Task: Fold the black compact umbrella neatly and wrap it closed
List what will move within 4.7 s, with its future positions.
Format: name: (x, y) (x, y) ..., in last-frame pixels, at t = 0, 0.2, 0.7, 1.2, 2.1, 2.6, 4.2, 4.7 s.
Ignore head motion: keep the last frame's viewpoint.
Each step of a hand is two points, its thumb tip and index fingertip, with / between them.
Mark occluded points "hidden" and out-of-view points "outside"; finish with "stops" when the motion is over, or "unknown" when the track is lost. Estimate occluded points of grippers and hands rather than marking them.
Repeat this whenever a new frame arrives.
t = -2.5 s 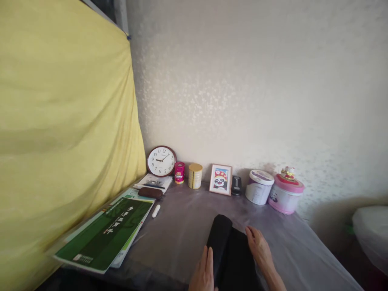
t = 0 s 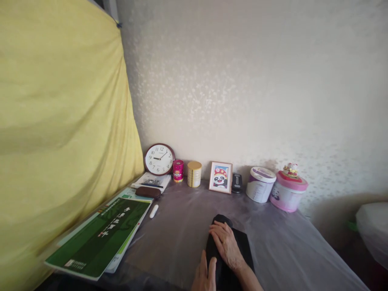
left hand: outside/(212, 257) outside/(209, 252) outside/(208, 250) (205, 283)/(209, 251) outside/(203, 248) outside/(204, 256) (206, 284)/(209, 268) (209, 290)/(210, 277)
right hand: (213, 233)/(207, 233) (215, 220)/(209, 222) (249, 246)/(247, 246) (225, 236)/(224, 231) (208, 238)/(210, 227) (208, 249)/(203, 247) unknown

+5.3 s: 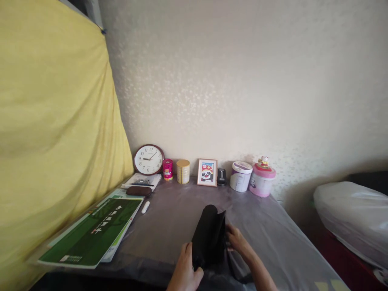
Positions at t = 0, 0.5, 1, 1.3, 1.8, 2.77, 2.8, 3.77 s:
left hand: (195, 271)/(196, 243) (199, 274)/(195, 243) (196, 275)/(193, 245) (195, 274)/(191, 248) (202, 273)/(203, 242) (202, 274)/(202, 238) stops
right hand: (224, 233)/(218, 229) (223, 230)/(223, 226) (203, 222)/(203, 217) (201, 224)/(199, 227) (201, 226)/(197, 228) (224, 210)/(221, 208) (227, 212)/(223, 210) unknown

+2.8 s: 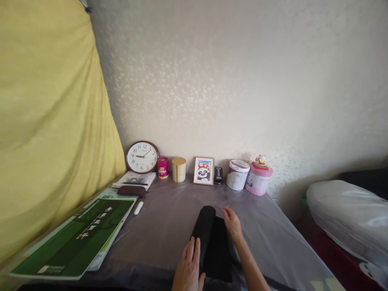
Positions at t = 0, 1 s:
left hand: (199, 277)/(198, 240) (190, 281)/(196, 240)

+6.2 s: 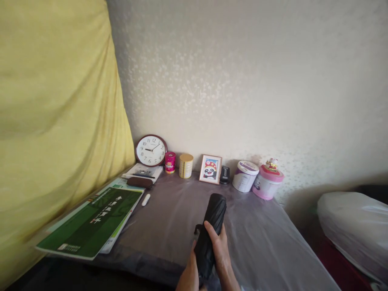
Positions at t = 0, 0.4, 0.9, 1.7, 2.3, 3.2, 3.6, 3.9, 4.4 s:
black compact umbrella: (209, 237) (209, 239) (207, 239) (201, 235) (202, 232) (199, 236) (198, 236) (200, 235) (201, 235)
left hand: (208, 288)/(198, 245) (209, 285)/(201, 240) (207, 277)/(200, 241) (193, 262)/(192, 229) (191, 261)/(199, 235) (187, 275)/(187, 239) (180, 277)/(188, 240) (178, 275)/(189, 242) (181, 271)/(188, 240)
right hand: (207, 221)/(211, 219) (211, 222)/(210, 221) (211, 225)/(207, 224) (205, 230)/(212, 220) (210, 237)/(208, 236) (207, 217)/(205, 215) (199, 231)/(192, 223) (216, 233)/(211, 230) (231, 238)/(228, 235)

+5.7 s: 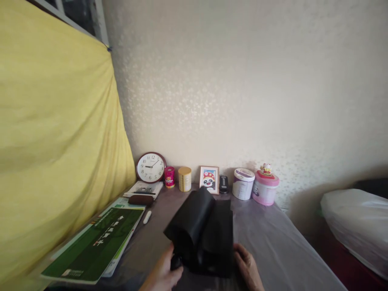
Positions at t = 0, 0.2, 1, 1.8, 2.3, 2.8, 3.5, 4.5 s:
black compact umbrella: (201, 231) (206, 237) (203, 234) (216, 249) (216, 250) (214, 252) (215, 251) (217, 251)
left hand: (183, 264)/(183, 246) (184, 260)/(183, 249) (191, 273)/(193, 259) (194, 283)/(195, 247) (195, 290)/(203, 255) (200, 284)/(200, 259) (195, 275)/(206, 251) (199, 280)/(205, 249)
right hand: (233, 250)/(228, 250) (234, 249)/(228, 246) (223, 246)/(222, 243) (230, 232)/(222, 221) (211, 220)/(205, 220) (203, 226)/(200, 225) (208, 218)/(203, 222) (237, 230)/(236, 229)

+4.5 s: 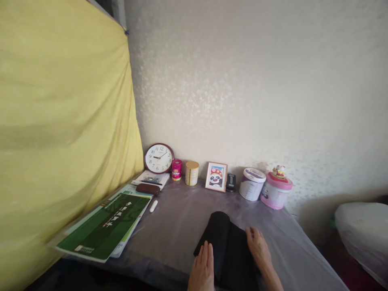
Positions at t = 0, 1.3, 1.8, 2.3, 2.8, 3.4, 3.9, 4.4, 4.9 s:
black compact umbrella: (222, 249) (218, 247) (216, 247) (217, 247) (217, 251) (218, 250) (219, 248) (218, 249) (215, 247)
left hand: (203, 275)/(210, 245) (213, 290)/(208, 249) (213, 276)/(216, 258) (212, 277)/(213, 249) (216, 276)/(213, 246) (210, 285)/(210, 245) (205, 286)/(208, 244) (205, 288)/(209, 245) (206, 287)/(208, 252)
right hand: (245, 231)/(242, 230) (211, 220)/(212, 217) (207, 225)/(205, 226) (205, 236)/(199, 237) (212, 216)/(207, 218) (250, 235)/(246, 237) (242, 235)/(239, 242) (232, 220)/(229, 225) (211, 216)/(213, 214)

